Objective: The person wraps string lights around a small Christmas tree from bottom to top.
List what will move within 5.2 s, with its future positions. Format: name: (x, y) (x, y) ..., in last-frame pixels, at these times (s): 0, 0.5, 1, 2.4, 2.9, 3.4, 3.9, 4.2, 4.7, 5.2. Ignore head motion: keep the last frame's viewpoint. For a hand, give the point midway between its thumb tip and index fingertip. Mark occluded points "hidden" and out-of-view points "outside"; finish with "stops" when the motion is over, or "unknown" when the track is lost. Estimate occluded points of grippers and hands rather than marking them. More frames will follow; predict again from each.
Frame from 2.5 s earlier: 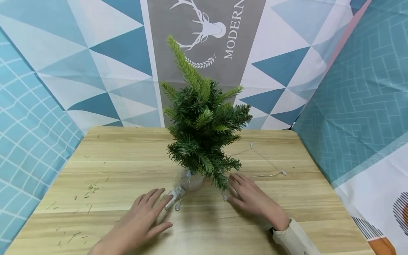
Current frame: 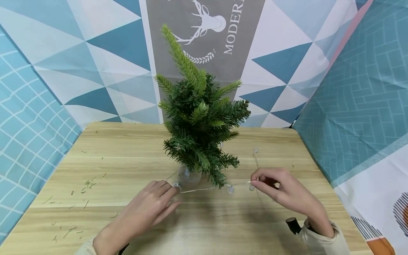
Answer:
string lights with clear bulbs and battery box: (229, 188) (242, 178) (248, 160) (239, 149) (242, 134) (242, 134) (248, 122) (248, 118) (244, 88) (228, 68)
left hand: (177, 200) (178, 201) (180, 184) (179, 173) (182, 174) (166, 164) (146, 133) (138, 103) (142, 45) (180, 54)
right hand: (251, 187) (261, 172) (266, 152) (257, 131) (256, 119) (252, 111) (255, 95) (256, 86) (247, 67) (223, 53)

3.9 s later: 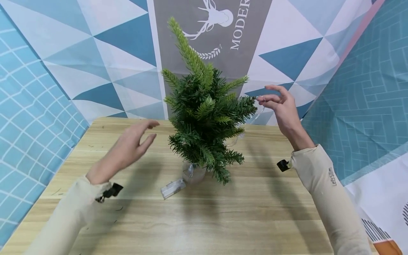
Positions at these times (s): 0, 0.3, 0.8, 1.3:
string lights with clear bulbs and battery box: (254, 119) (254, 115) (251, 85) (235, 64)
left hand: (152, 129) (144, 99) (149, 40) (186, 49)
right hand: (262, 92) (263, 82) (255, 63) (230, 48)

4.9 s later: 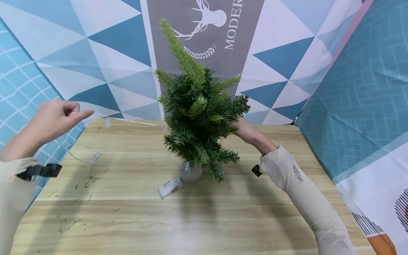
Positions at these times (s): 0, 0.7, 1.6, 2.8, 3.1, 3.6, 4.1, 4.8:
string lights with clear bulbs and battery box: (108, 122) (113, 148) (127, 151) (150, 170) (155, 170) (154, 185) (182, 173) (212, 164)
left hand: (74, 117) (90, 138) (109, 140) (147, 157) (148, 160) (151, 178) (159, 185) (162, 167)
right hand: (218, 126) (231, 129) (235, 164) (147, 163) (144, 169) (153, 184) (193, 178) (263, 161)

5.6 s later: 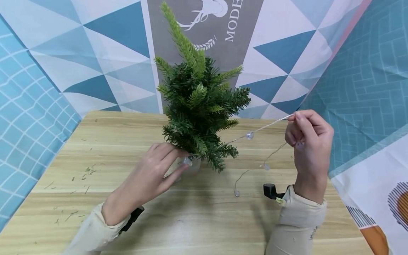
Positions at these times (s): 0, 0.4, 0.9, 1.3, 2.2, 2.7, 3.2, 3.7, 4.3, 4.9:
string lights with clear bulbs and battery box: (249, 135) (251, 136) (253, 126) (247, 118) (243, 97) (207, 159) (201, 158) (203, 159) (211, 155) (207, 157)
left hand: (183, 162) (178, 152) (183, 151) (188, 154) (194, 158) (193, 161) (188, 157) (187, 162) (195, 162) (188, 161)
right hand: (291, 119) (292, 113) (292, 98) (278, 84) (242, 72) (223, 90) (216, 76) (237, 59) (223, 83) (227, 80)

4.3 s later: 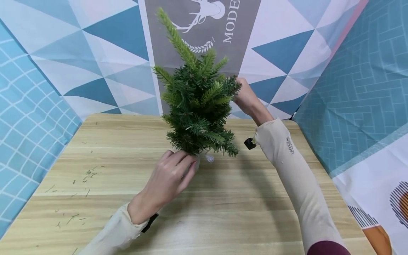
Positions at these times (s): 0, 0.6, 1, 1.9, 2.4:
left hand: (193, 164) (186, 163) (185, 166) (136, 109) unknown
right hand: (221, 84) (225, 81) (209, 78) (232, 54) unknown

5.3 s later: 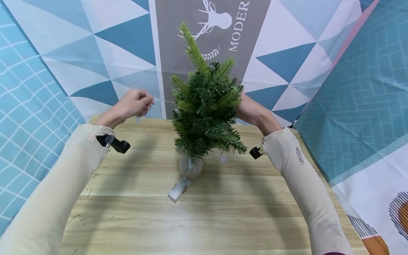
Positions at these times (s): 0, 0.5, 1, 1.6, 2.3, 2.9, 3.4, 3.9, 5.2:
string lights with clear bulbs and battery box: (163, 101) (165, 116) (168, 117) (154, 145) (170, 127) (162, 132) (161, 135) (163, 134) (170, 139)
left hand: (147, 100) (160, 112) (160, 115) (166, 124) (135, 126) (131, 131) (128, 126) (142, 137) (158, 149)
right hand: (221, 85) (230, 98) (230, 101) (235, 105) unknown

